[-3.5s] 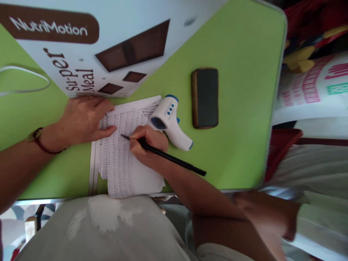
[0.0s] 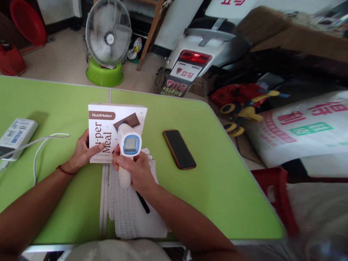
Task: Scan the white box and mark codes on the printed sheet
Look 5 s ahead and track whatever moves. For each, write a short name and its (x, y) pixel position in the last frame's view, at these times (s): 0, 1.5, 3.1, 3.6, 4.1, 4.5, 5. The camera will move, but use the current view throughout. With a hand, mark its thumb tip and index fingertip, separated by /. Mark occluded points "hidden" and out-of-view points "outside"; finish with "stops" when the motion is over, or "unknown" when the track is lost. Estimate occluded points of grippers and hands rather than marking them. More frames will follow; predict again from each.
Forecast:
black pen: (141, 199) (141, 199) (144, 176) (160, 182) (160, 180) (158, 178) (156, 177)
white and blue handheld scanner gun: (128, 151) (131, 152) (162, 164) stops
white NutriMotion box: (115, 132) (116, 132) (126, 121) stops
left hand: (106, 144)/(101, 135) (107, 146)/(100, 135) (109, 148)/(85, 118) (123, 174)/(121, 166) (122, 179)/(122, 165) (122, 179)/(122, 168) (123, 178)/(122, 168)
right hand: (113, 157)/(116, 158) (116, 158)/(117, 155) (139, 178)/(139, 163) (138, 170)/(138, 168) (138, 171)/(139, 173) (137, 169)/(138, 173) (136, 168)/(137, 171)

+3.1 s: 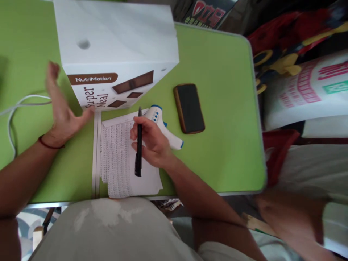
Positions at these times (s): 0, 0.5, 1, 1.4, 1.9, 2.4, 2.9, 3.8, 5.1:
black pen: (139, 142) (158, 147) (157, 145) (156, 143) (154, 142) (153, 142) (154, 142) (156, 143) (153, 143)
left hand: (95, 110)/(51, 61) (114, 140)/(112, 131) (114, 145)/(114, 130) stops
right hand: (133, 144)/(133, 127) (133, 135)/(132, 133) (132, 136)/(134, 138) (131, 134)/(132, 138) (130, 132)/(131, 136) (130, 134)/(131, 138) (131, 133)/(131, 137) (133, 133)/(133, 137) (130, 134)/(130, 138)

